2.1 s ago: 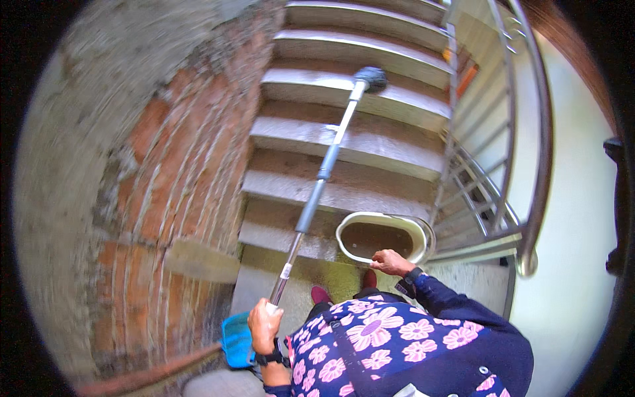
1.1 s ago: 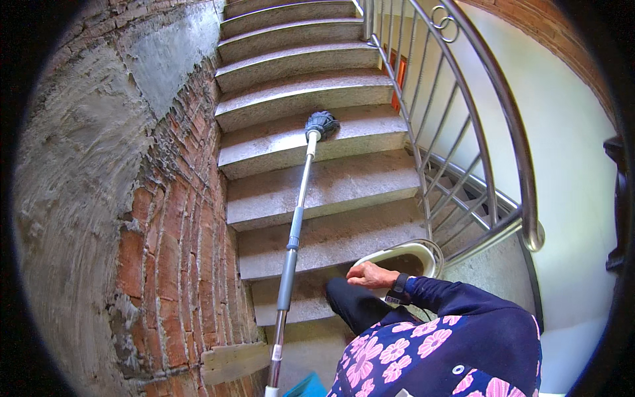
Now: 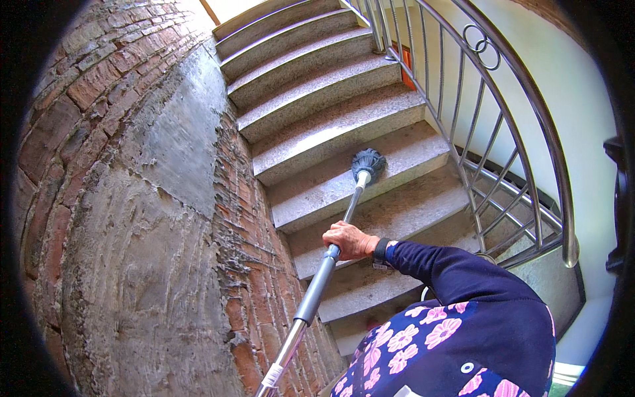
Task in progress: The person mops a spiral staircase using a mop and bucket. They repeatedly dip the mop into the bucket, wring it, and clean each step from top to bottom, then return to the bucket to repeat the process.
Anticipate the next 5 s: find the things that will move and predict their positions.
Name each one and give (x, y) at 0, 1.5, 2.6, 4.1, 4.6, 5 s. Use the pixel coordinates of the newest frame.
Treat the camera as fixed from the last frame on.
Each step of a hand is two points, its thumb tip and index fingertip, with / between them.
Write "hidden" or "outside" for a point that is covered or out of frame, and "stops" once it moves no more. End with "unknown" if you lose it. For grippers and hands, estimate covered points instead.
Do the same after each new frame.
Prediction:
mop with grey head and metal handle: (325, 270) (305, 257) (367, 223) (378, 235) (336, 250) (366, 221)
right hand: (331, 253)/(330, 245) (316, 237)/(323, 231) (386, 201)/(388, 198) (388, 214)/(392, 210) (340, 240)/(343, 234) (373, 207)/(373, 203)

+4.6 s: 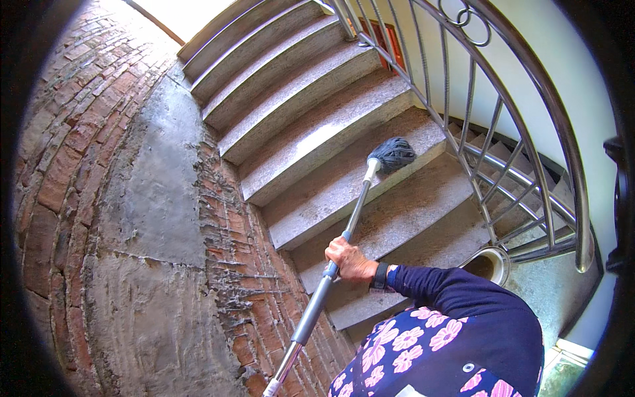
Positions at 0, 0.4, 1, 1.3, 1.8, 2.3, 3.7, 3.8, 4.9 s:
mop with grey head and metal handle: (322, 288) (353, 249) (332, 270) (324, 267) (304, 229) (279, 176) (289, 156) (293, 151) (297, 111)
left hand: outside outside/(287, 389) outside/(244, 394) (231, 396)/(232, 386) (163, 351)/(165, 344) (83, 308)/(90, 301) (152, 282)/(158, 281) (156, 271)/(162, 271) (154, 187)/(156, 189)
right hand: (334, 264)/(335, 258) (366, 219)/(366, 215) (359, 227)/(362, 223) (356, 225)/(356, 222) (341, 211)/(346, 203) (324, 182)/(336, 168) (330, 143)/(334, 137) (333, 139)/(338, 132) (345, 104)/(344, 103)

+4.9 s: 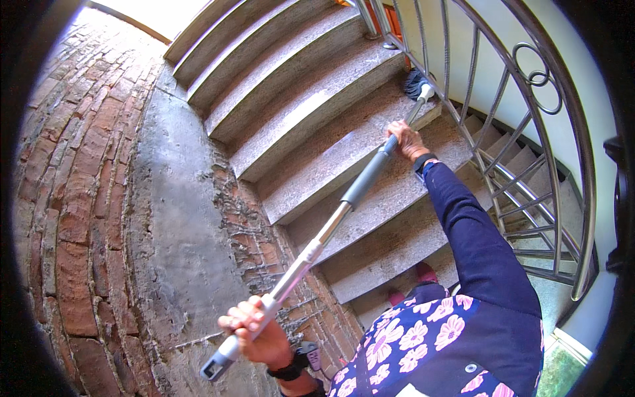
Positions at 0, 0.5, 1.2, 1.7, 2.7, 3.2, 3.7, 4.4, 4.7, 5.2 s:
mop with grey head and metal handle: (363, 182) (334, 222) (340, 221) (334, 239) (274, 360) (277, 336) (278, 338) (286, 300) (283, 312) (325, 297)
left hand: (240, 332)/(239, 327) (209, 348)/(208, 342) (211, 363)/(206, 358) (207, 374)/(205, 369) outside outside outside outside outside outside
right hand: (390, 138)/(390, 136) (370, 172)/(374, 169) (375, 170)/(381, 166) (373, 185)/(378, 181) (279, 315)/(275, 312) (284, 285)/(277, 284) (287, 288)/(281, 286) (299, 245)/(293, 243) (297, 260)/(290, 256) (353, 232)/(346, 228)

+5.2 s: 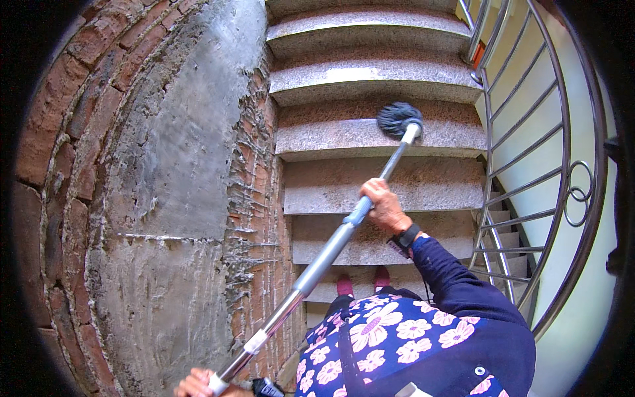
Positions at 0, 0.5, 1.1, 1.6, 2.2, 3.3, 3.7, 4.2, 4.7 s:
mop with grey head and metal handle: (329, 252) (401, 207) (284, 271) (245, 295) (273, 301) (407, 229) (382, 247) (265, 313) (246, 313)
left hand: outside/(190, 396) (253, 315)/(248, 302) (173, 396)/(176, 393) outside outside (281, 288)/(284, 278) (263, 305)/(264, 300) outside unknown
right hand: (367, 205)/(365, 197) (426, 174)/(434, 171) (322, 222)/(326, 215) (264, 260)/(259, 252) (286, 286)/(285, 279) (439, 211)/(439, 208) (417, 225)/(418, 222) (296, 286)/(293, 278) (265, 292)/(262, 284)

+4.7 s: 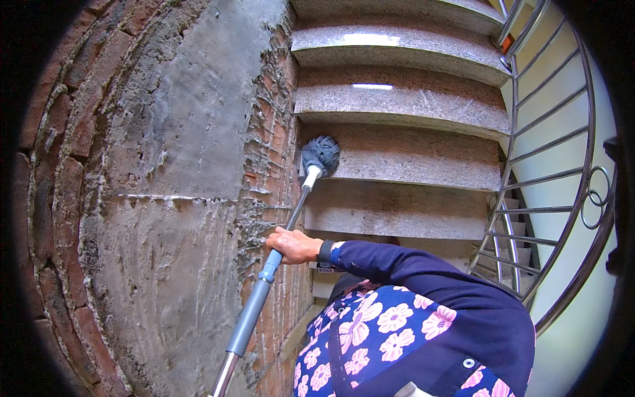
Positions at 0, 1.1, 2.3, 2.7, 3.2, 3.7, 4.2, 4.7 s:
mop with grey head and metal handle: (264, 283) (365, 248) (309, 277) (355, 230) (268, 257) (252, 274) (312, 279) (288, 235)
left hand: outside (226, 329)/(230, 330) outside/(201, 391) (213, 328)/(224, 319) (166, 390)/(178, 386) outside unknown
right hand: (280, 259)/(278, 250) (398, 214)/(408, 211) (356, 224)/(352, 219) (393, 196)/(403, 191) (310, 211)/(306, 204) (279, 230)/(276, 225) (329, 250)/(324, 241) (304, 199)/(303, 191)

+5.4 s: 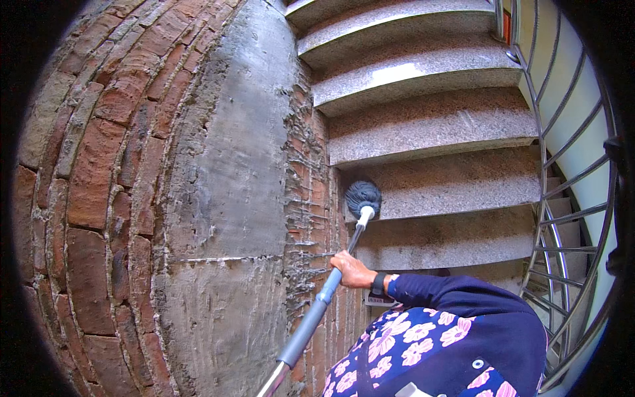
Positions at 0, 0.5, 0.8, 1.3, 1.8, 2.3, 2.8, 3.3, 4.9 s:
mop with grey head and metal handle: (322, 300) (312, 280) (324, 301) (398, 273) (444, 253) (380, 270) (456, 248) (387, 288) (379, 300)
left hand: outside outside outside (242, 367)/(249, 361) (314, 325)/(306, 319) (198, 347)/(211, 345) (329, 311)/(324, 305) (215, 354)/(223, 354) (187, 369)/(190, 351)
right hand: (337, 272)/(336, 268) (330, 249)/(328, 245) (354, 268)/(351, 263) (443, 232)/(443, 229) (483, 220)/(483, 219) (422, 240)/(422, 237) (494, 217)/(494, 214) (430, 256)/(433, 252) (399, 283)/(401, 278)

